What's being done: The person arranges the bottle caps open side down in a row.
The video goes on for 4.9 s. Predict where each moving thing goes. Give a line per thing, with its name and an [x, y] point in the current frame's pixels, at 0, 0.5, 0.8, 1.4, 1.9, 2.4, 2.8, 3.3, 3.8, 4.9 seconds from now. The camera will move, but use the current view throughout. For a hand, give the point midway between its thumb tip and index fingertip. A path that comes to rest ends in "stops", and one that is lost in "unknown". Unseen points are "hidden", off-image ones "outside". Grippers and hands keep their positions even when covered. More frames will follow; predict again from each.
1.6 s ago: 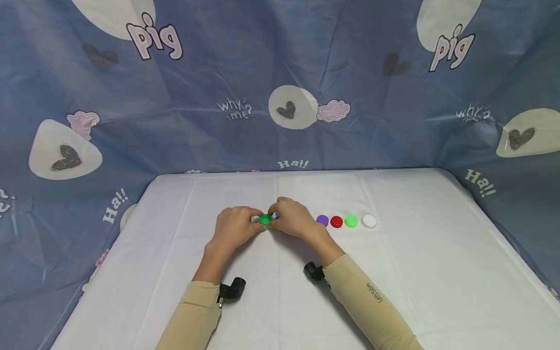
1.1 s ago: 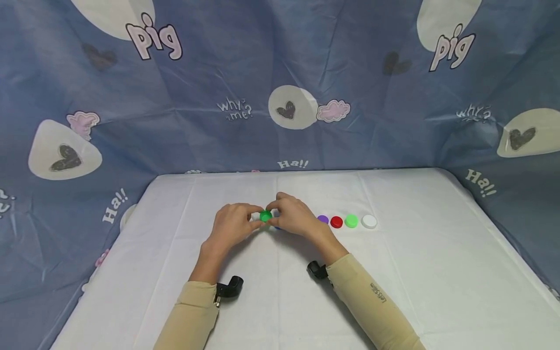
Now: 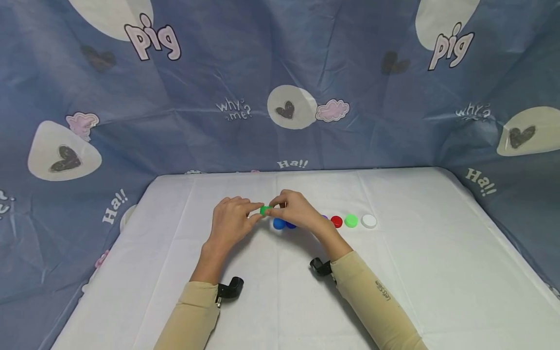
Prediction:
dark green bottle cap: [264, 210] [264, 206] [265, 208] [267, 209] [269, 211] [265, 210] [264, 213] [265, 214] [264, 216] [264, 222]
left hand: [257, 211] [256, 209] [257, 211] [261, 209] [261, 211] [259, 211] [258, 213] [258, 214] [258, 217] [258, 224]
right hand: [260, 211] [261, 209] [262, 210] [266, 210] [267, 212] [262, 210] [261, 213] [260, 215] [261, 218] [261, 224]

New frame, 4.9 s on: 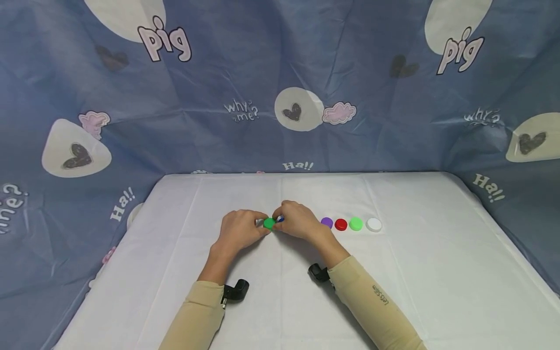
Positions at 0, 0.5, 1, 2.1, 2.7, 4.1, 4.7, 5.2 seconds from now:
white bottle cap: hidden hidden hidden [251, 223] [251, 223] [252, 214] stops
left hand: [263, 224] [263, 225] [261, 223] [241, 223] [244, 224] [245, 215] stops
right hand: [266, 225] [266, 225] [266, 224] [253, 222] [251, 223] [250, 216] [248, 211] [250, 208]

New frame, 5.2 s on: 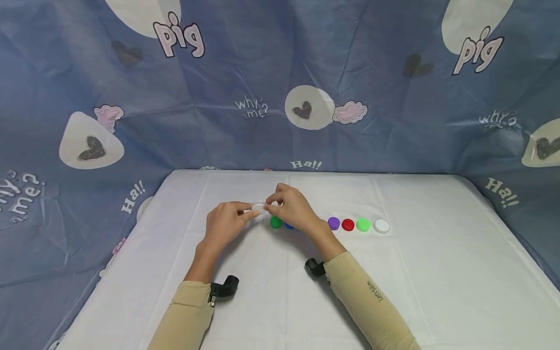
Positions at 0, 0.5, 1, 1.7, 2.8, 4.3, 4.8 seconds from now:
white bottle cap: [259, 208] [263, 207] [263, 208] [260, 205] [259, 213] [259, 221] [259, 221]
left hand: [251, 209] [254, 207] [256, 208] [253, 207] [254, 215] [253, 222] [253, 221]
right hand: [258, 206] [264, 204] [264, 205] [259, 206] [257, 215] [258, 222] [259, 219]

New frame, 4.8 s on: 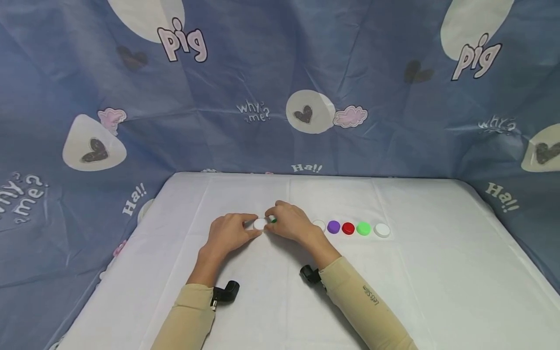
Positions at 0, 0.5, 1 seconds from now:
left hand: [253, 224] [255, 223] [254, 212]
right hand: [259, 222] [261, 216] [271, 208]

